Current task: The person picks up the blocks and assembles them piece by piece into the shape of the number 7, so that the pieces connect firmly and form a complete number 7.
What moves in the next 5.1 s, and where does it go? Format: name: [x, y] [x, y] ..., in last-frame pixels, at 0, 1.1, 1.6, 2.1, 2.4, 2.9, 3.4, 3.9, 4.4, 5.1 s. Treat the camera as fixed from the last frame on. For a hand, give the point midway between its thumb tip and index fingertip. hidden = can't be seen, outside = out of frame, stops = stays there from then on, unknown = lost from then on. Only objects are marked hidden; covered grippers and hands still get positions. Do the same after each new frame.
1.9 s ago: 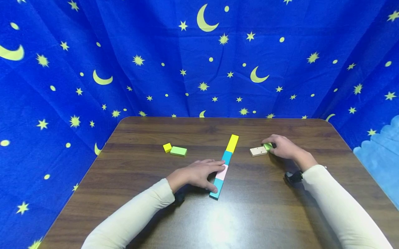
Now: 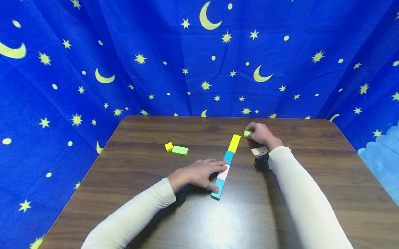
small green cube: [247, 133] [238, 131] stops
right hand: [246, 133] [238, 130] [237, 131] [238, 131] [238, 131] [237, 132] [241, 125] [254, 133] [255, 147] [255, 151]

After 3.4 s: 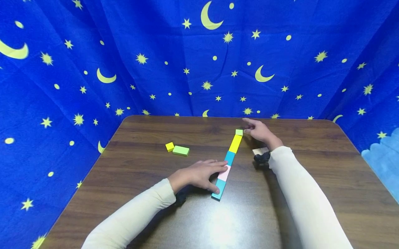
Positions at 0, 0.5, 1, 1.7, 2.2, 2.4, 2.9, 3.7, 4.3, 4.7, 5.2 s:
natural wood rectangular block: [260, 151] [260, 151] [260, 151] [258, 151] [252, 142] [247, 134] [226, 124] [222, 132] [223, 134] [224, 135] [226, 134]
right hand: [242, 125] [256, 133] [257, 148] [256, 152] [251, 143] [245, 133] [222, 123] [215, 130] [216, 134] [218, 134] [221, 133]

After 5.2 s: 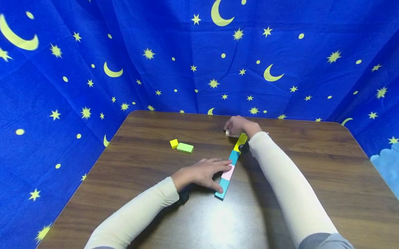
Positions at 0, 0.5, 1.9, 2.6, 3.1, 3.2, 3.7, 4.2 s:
right hand: [226, 132] [226, 132] [235, 122] [248, 139] [244, 146] [244, 146] [246, 145] [240, 152]

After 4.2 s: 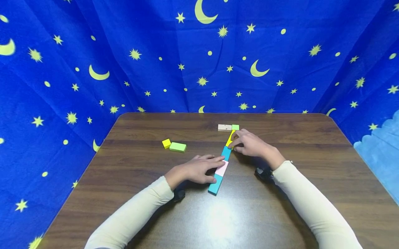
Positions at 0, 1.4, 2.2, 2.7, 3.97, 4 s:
left hand: [220, 172] [218, 166] [192, 151] [181, 142] [180, 147] [181, 147]
right hand: [231, 148] [236, 133] [230, 131] stops

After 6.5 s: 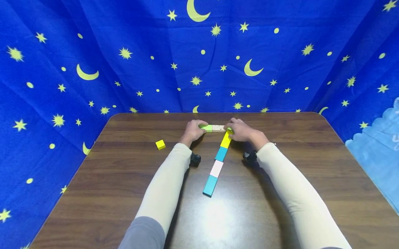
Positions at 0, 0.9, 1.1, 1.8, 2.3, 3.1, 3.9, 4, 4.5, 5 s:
small yellow cube: [160, 145] [160, 145] [160, 145] [160, 145] [160, 145] [161, 145] [175, 132] [177, 130] [186, 128] [192, 128]
left hand: [205, 128] [205, 128] [203, 126] [179, 132] [169, 143] [162, 145] [174, 131] [175, 130] [184, 127] [191, 128]

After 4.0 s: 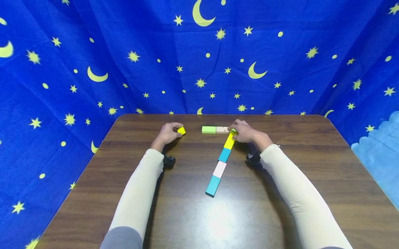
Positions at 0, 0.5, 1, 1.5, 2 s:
small yellow cube: [181, 131] [190, 128] [196, 129] stops
left hand: [180, 131] [189, 128] [195, 129] [198, 129] [191, 131]
right hand: [229, 134] [229, 134] [229, 134] [229, 134] [229, 144]

